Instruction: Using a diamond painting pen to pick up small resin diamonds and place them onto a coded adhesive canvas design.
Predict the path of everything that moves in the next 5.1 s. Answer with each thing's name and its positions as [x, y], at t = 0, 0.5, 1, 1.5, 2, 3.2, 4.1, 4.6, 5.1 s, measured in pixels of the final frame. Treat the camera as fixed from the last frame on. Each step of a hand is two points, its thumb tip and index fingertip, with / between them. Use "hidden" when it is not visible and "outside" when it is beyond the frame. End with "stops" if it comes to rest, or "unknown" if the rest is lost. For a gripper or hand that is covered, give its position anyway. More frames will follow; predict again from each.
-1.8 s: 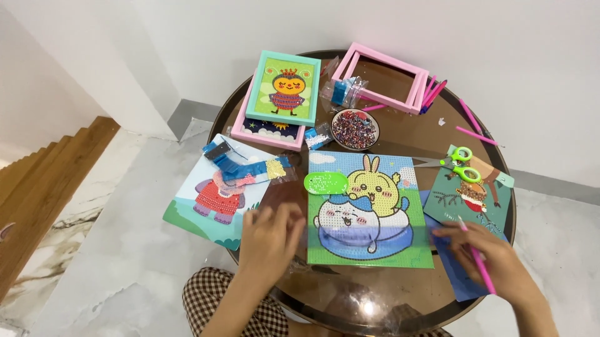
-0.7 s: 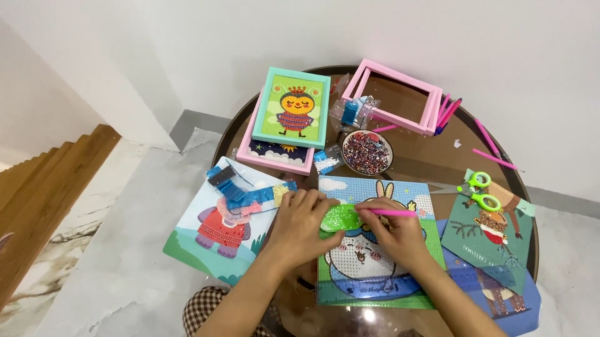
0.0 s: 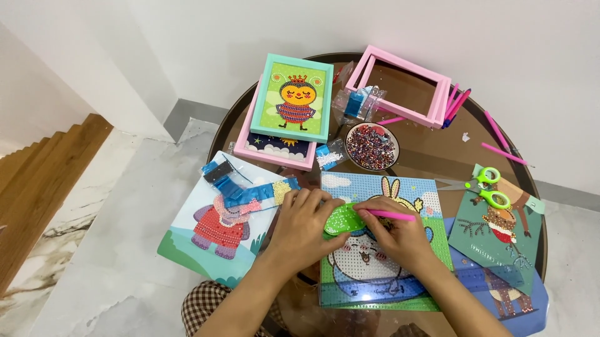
pink diamond painting pen: [386, 214] [392, 209] [400, 216] [409, 268] [408, 267] [398, 263] [427, 275] [416, 277] [414, 275]
right hand: [363, 211]/[355, 208] [369, 207]/[363, 204] [375, 215]/[367, 213] [383, 271]/[372, 269] [381, 270]/[371, 268] [377, 271]/[371, 269] [396, 282]/[390, 272] [388, 281]/[383, 277] [387, 280]/[380, 275]

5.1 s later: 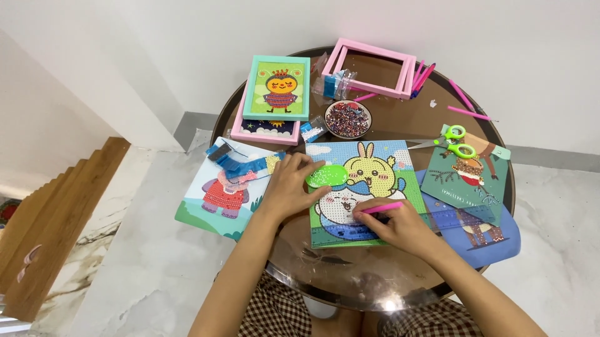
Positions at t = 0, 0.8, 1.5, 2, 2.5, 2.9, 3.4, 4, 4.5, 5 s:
pink diamond painting pen: [380, 209] [446, 228] [438, 223] [443, 223] [409, 139] [403, 148] [389, 158] [397, 158] [401, 167] [388, 171]
green oval diamond tray: [326, 176] [330, 178] [331, 176] [331, 176] [352, 165] stops
transparent blue ruler: [401, 226] [399, 222] [401, 207] [406, 216] [401, 210] stops
left hand: [330, 191]/[323, 164] [333, 196]/[325, 164] [335, 214]/[335, 157] [332, 195]/[327, 163] [353, 182]/[348, 155] [354, 178]/[350, 154] [352, 177]/[349, 154] [352, 177]/[349, 153] [347, 179]/[349, 155] [346, 179]/[348, 154]
right hand: [358, 217]/[352, 213] [424, 229]/[411, 217] [419, 217]/[412, 212] [431, 217]/[420, 215] [390, 154]/[382, 146] [376, 156]/[376, 152] [369, 160]/[367, 159] [374, 164]/[371, 162] [376, 172]/[372, 171] [367, 173]/[365, 170]

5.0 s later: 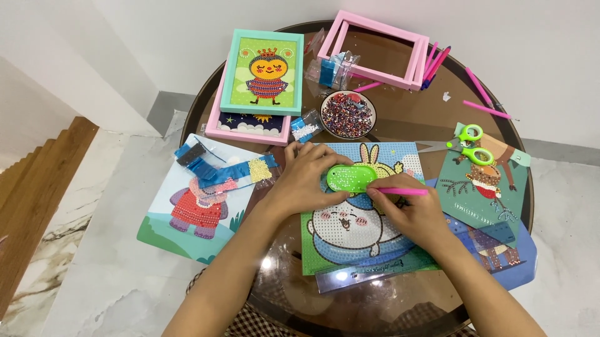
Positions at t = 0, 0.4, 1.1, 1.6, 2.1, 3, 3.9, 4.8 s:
pink diamond painting pen: [398, 191] [396, 191] [398, 190] [400, 189] [405, 186] [380, 220] [371, 230] [489, 265]
green oval diamond tray: [352, 178] [351, 178] [351, 178] [351, 179] [351, 178] [345, 165] [345, 167] [338, 172]
left hand: [346, 196]/[349, 165] [346, 196]/[349, 166] [347, 197]/[349, 166] [347, 195]/[349, 165] [347, 195]/[348, 166] [340, 181]/[338, 152] [341, 183]/[339, 154] [328, 229]/[329, 206]
right hand: [372, 192]/[370, 188] [372, 190]/[368, 187] [375, 188]/[373, 186] [376, 188]/[373, 186] [379, 188]/[377, 185] [351, 227]/[347, 225] [348, 233]/[341, 231] [471, 275]/[464, 265]

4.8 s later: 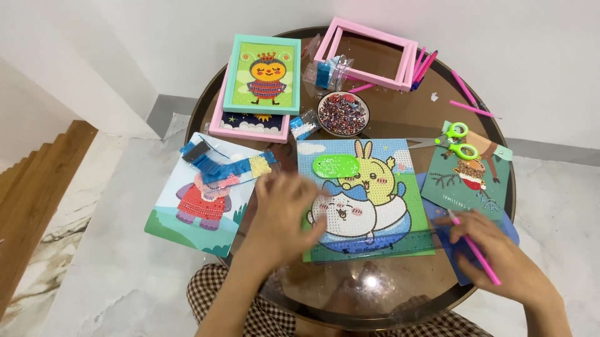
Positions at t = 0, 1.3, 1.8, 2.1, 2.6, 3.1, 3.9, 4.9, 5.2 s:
pink diamond painting pen: [473, 248] [489, 246] [373, 183] [385, 193] [381, 192] [408, 168] [389, 176] [385, 205] [381, 205]
left hand: [326, 216]/[327, 196] [338, 189]/[331, 141] [330, 186]/[323, 153] [330, 185]/[323, 155] [330, 185]/[324, 156] [331, 184]/[326, 158] [334, 190]/[331, 164] stops
right hand: [458, 258]/[452, 248] [490, 239]/[453, 228] [363, 192]/[365, 187] [377, 196]/[384, 194] [370, 197]/[376, 195] [396, 169]/[392, 161] [381, 174]/[377, 175] [373, 204]/[371, 205] [367, 206]/[365, 206]

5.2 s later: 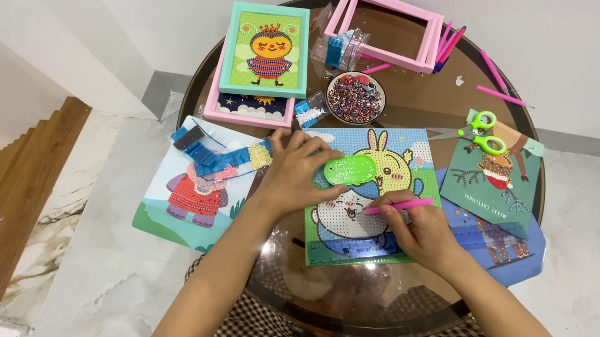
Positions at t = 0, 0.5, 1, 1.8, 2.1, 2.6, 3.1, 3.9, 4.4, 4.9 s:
pink diamond painting pen: [397, 206] [394, 206] [454, 182] [493, 245] [482, 226] [499, 233] [433, 151] [405, 158] stops
transparent blue ruler: [415, 242] [415, 242] [415, 242] [412, 239] [417, 217] [412, 229] [424, 232] stops
left hand: [345, 188]/[339, 159] [344, 187]/[339, 158] [345, 188]/[339, 157] [341, 180]/[336, 144] [344, 216]/[342, 135] [350, 184]/[339, 134] [351, 184]/[344, 155] stops
right hand: [380, 206]/[378, 205] [378, 207]/[376, 206] [442, 180]/[428, 180] [469, 253]/[488, 261] [467, 233]/[474, 242] [483, 247]/[487, 251] [413, 155]/[397, 157] [389, 161]/[379, 166] stops

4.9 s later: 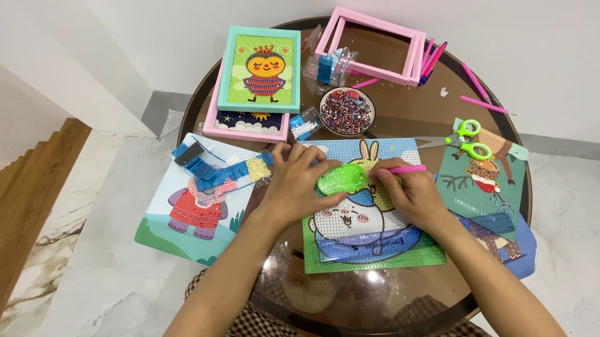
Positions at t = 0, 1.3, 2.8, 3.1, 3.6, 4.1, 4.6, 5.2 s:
pink diamond painting pen: [398, 169] [399, 166] [387, 210] [400, 199] [490, 241] [474, 242] [483, 246] [427, 182]
transparent blue ruler: [415, 237] [415, 237] [415, 237] [415, 237] [417, 245] [422, 238] [420, 236] [421, 248]
left hand: [344, 194]/[338, 166] [343, 195]/[338, 166] [346, 194]/[337, 167] [345, 194]/[336, 167] [339, 196]/[334, 164] [337, 234]/[320, 152] [333, 205]/[324, 146] [338, 196]/[331, 168]
right hand: [383, 171]/[371, 174] [382, 167]/[372, 171] [371, 215]/[361, 218] [379, 209]/[368, 212] [475, 235]/[459, 232] [453, 250]/[463, 255] [466, 249]/[472, 261] [405, 193]/[389, 173]

